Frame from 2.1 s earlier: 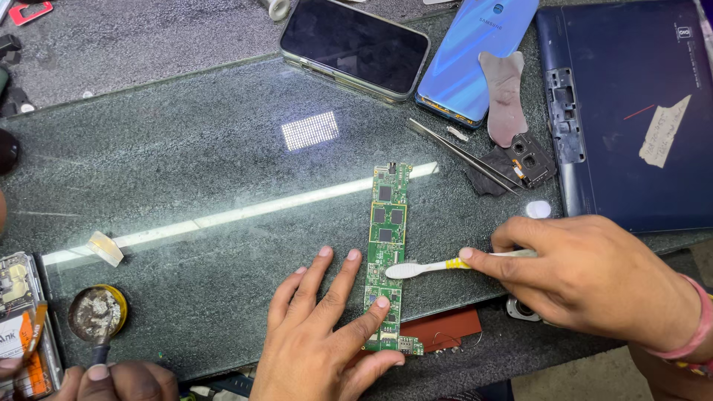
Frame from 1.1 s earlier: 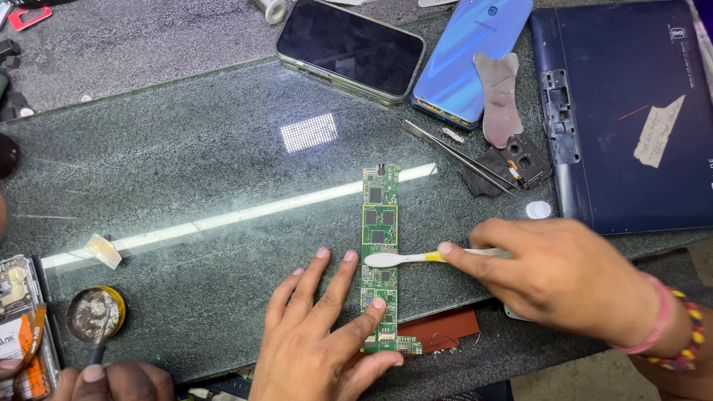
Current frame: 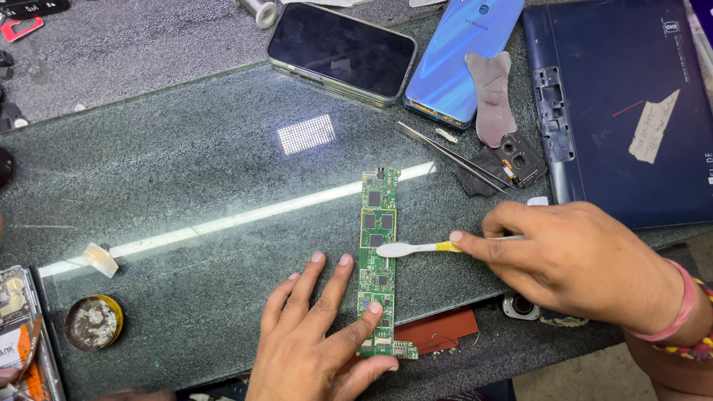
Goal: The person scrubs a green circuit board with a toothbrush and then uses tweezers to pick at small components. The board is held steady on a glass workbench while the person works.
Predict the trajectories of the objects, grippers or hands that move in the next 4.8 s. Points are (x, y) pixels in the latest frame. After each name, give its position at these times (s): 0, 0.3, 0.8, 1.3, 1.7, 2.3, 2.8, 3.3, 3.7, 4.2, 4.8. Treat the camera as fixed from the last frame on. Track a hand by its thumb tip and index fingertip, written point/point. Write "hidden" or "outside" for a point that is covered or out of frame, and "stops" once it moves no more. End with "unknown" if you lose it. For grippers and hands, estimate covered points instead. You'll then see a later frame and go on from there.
white and yellow toothbrush: (448, 246) (431, 249) (445, 253) (425, 256) (425, 261) (430, 257) (438, 253) (446, 250) (452, 242) (456, 245) (439, 288)
green circuit board: (378, 262) (374, 263) (383, 263) (380, 264) (380, 263) (381, 262) (381, 263) (381, 263) (389, 252) (388, 253) (373, 242)
left hand: (394, 370)/(373, 316) (392, 369)/(372, 313) (394, 371)/(374, 317) (394, 372)/(372, 317) (394, 371)/(372, 317) (393, 369)/(373, 316) (394, 370)/(373, 316) (397, 370)/(375, 316) (395, 359)/(378, 321) (397, 359)/(379, 325) (395, 349)/(363, 302)
right hand: (483, 263)/(446, 240) (473, 270)/(435, 241) (475, 273)/(435, 246) (469, 274)/(432, 250) (476, 284)/(435, 254) (471, 278)/(433, 247) (476, 275)/(436, 246) (492, 272)/(450, 244) (497, 262)/(459, 237) (495, 265)/(456, 240) (485, 304)/(443, 281)

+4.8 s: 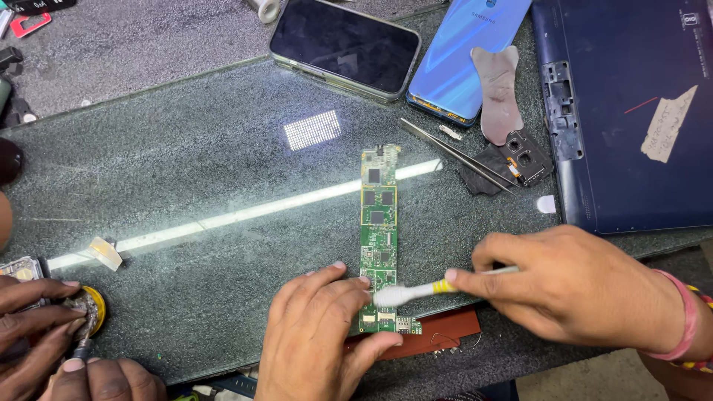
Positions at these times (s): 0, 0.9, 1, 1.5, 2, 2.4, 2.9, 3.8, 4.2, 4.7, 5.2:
white and yellow toothbrush: (444, 285) (459, 229) (459, 224) (457, 262) (440, 233) (440, 217) (430, 243) (433, 243) (446, 215) (432, 240) (434, 228)
green circuit board: (379, 238) (342, 223) (341, 223) (341, 232) (357, 236) (366, 239) stops
left hand: (399, 346)/(367, 298) (388, 327)/(369, 285) (380, 324)/(373, 273) (397, 329)/(356, 263) (399, 335)/(368, 269) (395, 334)/(375, 273) (394, 334)/(377, 273) (397, 336)/(378, 274) stops
right hand: (492, 302)/(449, 279) (495, 242)/(473, 217) (493, 239)/(472, 212) (500, 273)/(463, 253) (496, 255)/(443, 227) (482, 246)/(441, 220) (484, 266)/(434, 236) (483, 264)/(433, 233) (487, 245)/(444, 215) (481, 263)/(434, 234) (475, 252)/(436, 227)

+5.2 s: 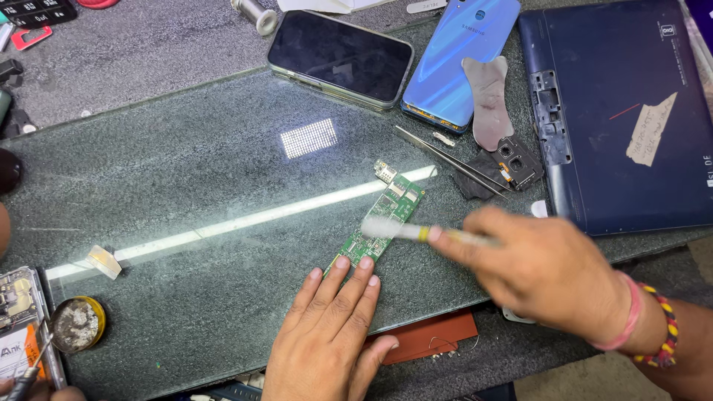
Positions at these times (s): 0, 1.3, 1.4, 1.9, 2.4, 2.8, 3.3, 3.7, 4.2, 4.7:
white and yellow toothbrush: (428, 234) (432, 234) (435, 223) (433, 227) (431, 238) (443, 213) (437, 229) (430, 245) (440, 224) (439, 235)
green circuit board: (363, 245) (364, 246) (364, 245) (365, 245) (364, 245) (371, 237) (379, 243) (383, 246) (387, 245) (393, 249)
left hand: (394, 345)/(373, 281) (395, 346)/(375, 282) (394, 346)/(374, 282) (394, 344)/(374, 282) (394, 347)/(374, 284) (340, 325)/(331, 304) (358, 335)/(347, 320) (361, 337)/(348, 324) stops
right hand: (469, 257)/(430, 233) (477, 257)/(430, 230) (478, 253)/(437, 226) (478, 254)/(431, 225) (474, 259)/(433, 234) (485, 241)/(447, 217) (480, 252)/(443, 229) (479, 267)/(432, 238) (486, 248)/(439, 223) (482, 256)/(441, 235)

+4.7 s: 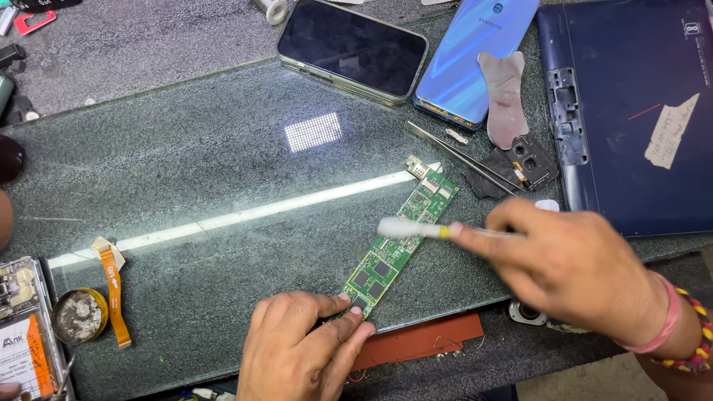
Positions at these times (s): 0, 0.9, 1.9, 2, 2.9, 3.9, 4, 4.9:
white and yellow toothbrush: (447, 232) (438, 231) (436, 245) (436, 262) (433, 276) (437, 261) (441, 255) (440, 239)
green circuit board: (399, 245) (400, 245) (396, 245) (398, 245) (392, 246) (387, 244) (387, 244) (380, 242)
left hand: (366, 334)/(356, 319) (368, 348)/(367, 318) (373, 351)/(369, 326) stops
right hand: (490, 255)/(449, 231) (478, 256)/(443, 234) (484, 268)/(444, 245) (486, 279)/(441, 255) (488, 292)/(439, 273) (484, 282)/(433, 257) (496, 275)/(444, 252) (485, 261)/(438, 241)

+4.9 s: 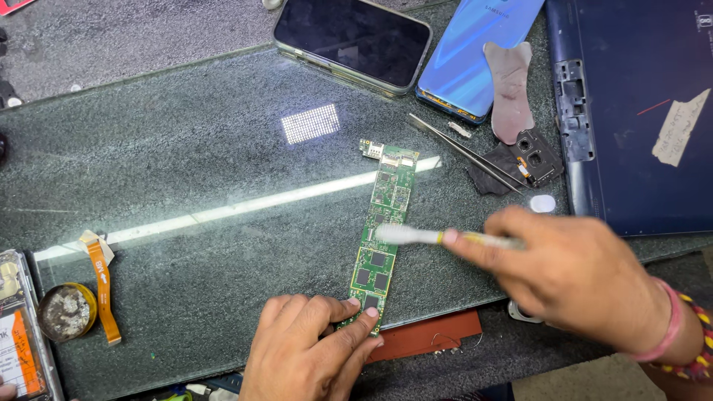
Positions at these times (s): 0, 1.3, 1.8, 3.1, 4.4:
white and yellow toothbrush: (443, 237) (442, 242) (442, 242) (441, 243) (434, 263)
right hand: (488, 260)/(441, 239) (487, 269)/(442, 237) (485, 270)/(442, 240) (480, 269)/(440, 241) (476, 285)/(429, 257)

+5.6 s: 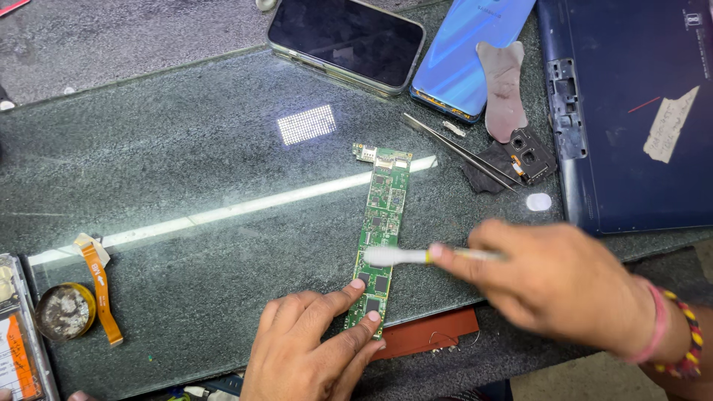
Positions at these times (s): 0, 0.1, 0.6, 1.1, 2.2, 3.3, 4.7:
white and yellow toothbrush: (431, 256) (436, 244) (425, 259) (439, 216) (425, 252) (432, 245) (439, 218)
green circuit board: (379, 239) (380, 239) (378, 242) (379, 242) (381, 243) (382, 249) (382, 262)
left hand: (378, 352)/(374, 327) (379, 350)/(373, 324) (379, 353)/(375, 326) (379, 350)/(373, 327) (380, 353)/(374, 327) (381, 362)/(374, 332) (407, 379)/(375, 306)
right hand: (472, 273)/(429, 249) (479, 263)/(436, 239) (471, 282)/(423, 252) (482, 250)/(434, 214) (477, 270)/(423, 243) (476, 263)/(428, 240) (474, 247)/(434, 214)

